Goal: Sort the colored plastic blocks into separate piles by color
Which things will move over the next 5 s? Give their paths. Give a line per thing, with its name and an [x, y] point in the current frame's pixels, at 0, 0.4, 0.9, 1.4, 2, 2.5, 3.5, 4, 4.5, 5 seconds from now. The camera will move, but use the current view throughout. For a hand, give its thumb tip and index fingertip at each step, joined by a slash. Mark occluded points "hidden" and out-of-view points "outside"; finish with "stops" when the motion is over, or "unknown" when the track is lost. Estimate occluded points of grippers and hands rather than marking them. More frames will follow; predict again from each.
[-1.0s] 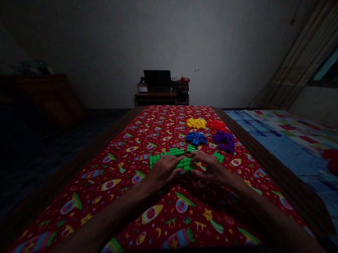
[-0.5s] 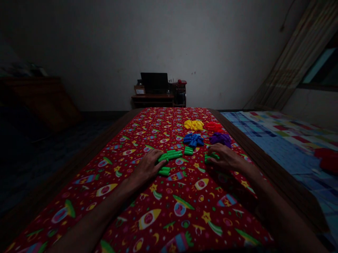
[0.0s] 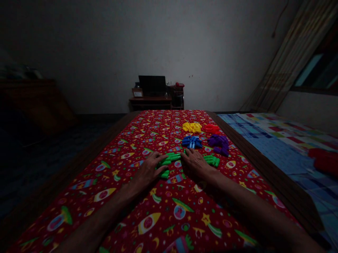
green plastic block: [186, 153] [189, 156] [208, 152] [210, 155] hidden hidden hidden hidden hidden hidden
green plastic block: [164, 174] [164, 174] [164, 174] [164, 174] [164, 174] [173, 172] hidden hidden hidden hidden
green plastic block: hidden hidden hidden hidden [161, 160] [161, 160] [161, 160] [162, 161] [176, 167] [201, 158]
left hand: [166, 165]/[169, 159] [167, 166]/[169, 160] [165, 165]/[164, 158] [174, 174]/[175, 162] [159, 163]/[158, 156] [178, 168]/[178, 163] [179, 177]/[180, 168] [164, 166]/[165, 157] [178, 171]/[174, 168] [157, 179]/[158, 172]
right hand: [187, 161]/[181, 156] [191, 158]/[189, 160] [207, 151]/[204, 153] [187, 167]/[181, 166] [209, 150]/[202, 150] [178, 180]/[171, 168] [185, 174]/[178, 165] [203, 156]/[201, 157] [179, 178]/[172, 168] [200, 157]/[200, 154]

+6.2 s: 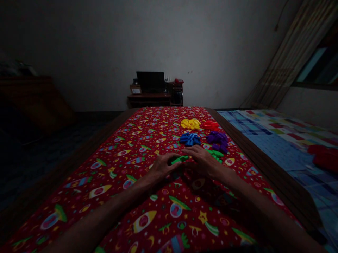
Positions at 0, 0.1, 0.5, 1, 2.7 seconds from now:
green plastic block: [181, 160] [179, 163] [182, 159] [194, 154] hidden
left hand: [180, 162]/[182, 157] [182, 163]/[184, 160] [182, 157]/[184, 158] [197, 153]/[197, 153] [113, 139]/[118, 146]
right hand: [187, 162]/[182, 156] [184, 165]/[178, 160] [208, 148]/[208, 150] [208, 142]/[209, 147] [238, 133]/[234, 142]

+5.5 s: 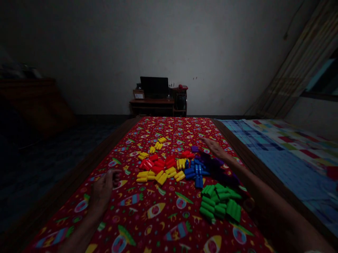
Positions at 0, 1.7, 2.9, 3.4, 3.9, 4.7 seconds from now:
pile of colored plastic blocks: [189, 174] [158, 169] [151, 185] [143, 195] [143, 190] [136, 183]
left hand: [113, 169]/[120, 174] [133, 173]/[135, 162] [147, 153]/[152, 154] [121, 197]/[128, 175] outside/[172, 236] [128, 177]/[134, 165]
right hand: [204, 141]/[197, 142] [167, 135]/[165, 137] [156, 164]/[158, 156] [157, 192]/[159, 169] [206, 176]/[204, 161] [149, 158]/[148, 152]

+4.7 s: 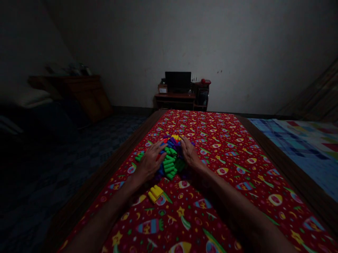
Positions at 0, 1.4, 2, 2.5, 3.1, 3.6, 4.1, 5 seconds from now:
pile of colored plastic blocks: [167, 160] [170, 161] [176, 155] [174, 155] [174, 156] [174, 156] [175, 156] [202, 159]
left hand: [165, 153]/[167, 145] [159, 197]/[158, 172] [157, 138]/[158, 133] [157, 137]/[161, 136] [153, 147]/[154, 141] [153, 147]/[155, 141] [162, 137]/[164, 134] [194, 141]/[194, 136]
right hand: [181, 141]/[177, 137] [248, 157]/[245, 154] [248, 157]/[245, 154] [247, 157]/[246, 153] [243, 156]/[243, 149] [236, 159]/[235, 151] unknown

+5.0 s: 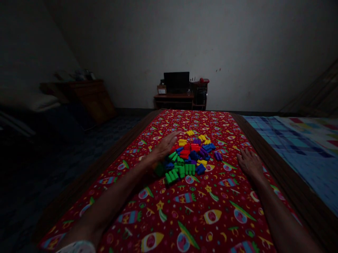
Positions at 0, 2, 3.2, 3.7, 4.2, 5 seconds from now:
pile of colored plastic blocks: [187, 157] [193, 153] [190, 150] [188, 155] [189, 158] [191, 153]
left hand: [177, 140]/[181, 135] [218, 194]/[224, 190] [174, 136]/[176, 129] [189, 132]/[191, 134] [167, 142]/[170, 138] [204, 179]/[211, 172]

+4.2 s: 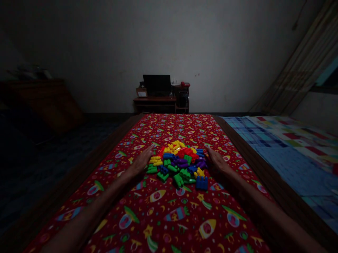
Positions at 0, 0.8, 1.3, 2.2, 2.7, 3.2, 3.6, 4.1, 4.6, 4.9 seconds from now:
purple plastic block: hidden [198, 161] [197, 160] [219, 137] stops
purple plastic block: hidden hidden hidden [198, 163] [194, 159] [205, 150] [214, 142] [215, 140] stops
purple plastic block: hidden hidden hidden [201, 165] [201, 165] [201, 165] [201, 165] [201, 165] [210, 150] [218, 143]
left hand: [152, 151]/[155, 145] [196, 187]/[202, 178] [158, 151]/[163, 144] [150, 150]/[152, 146] [151, 150]/[154, 148] [152, 152]/[155, 151] stops
right hand: [207, 147]/[202, 146] [209, 151]/[203, 150] [199, 162]/[198, 160] [219, 136]/[219, 138] [196, 159]/[194, 159] unknown

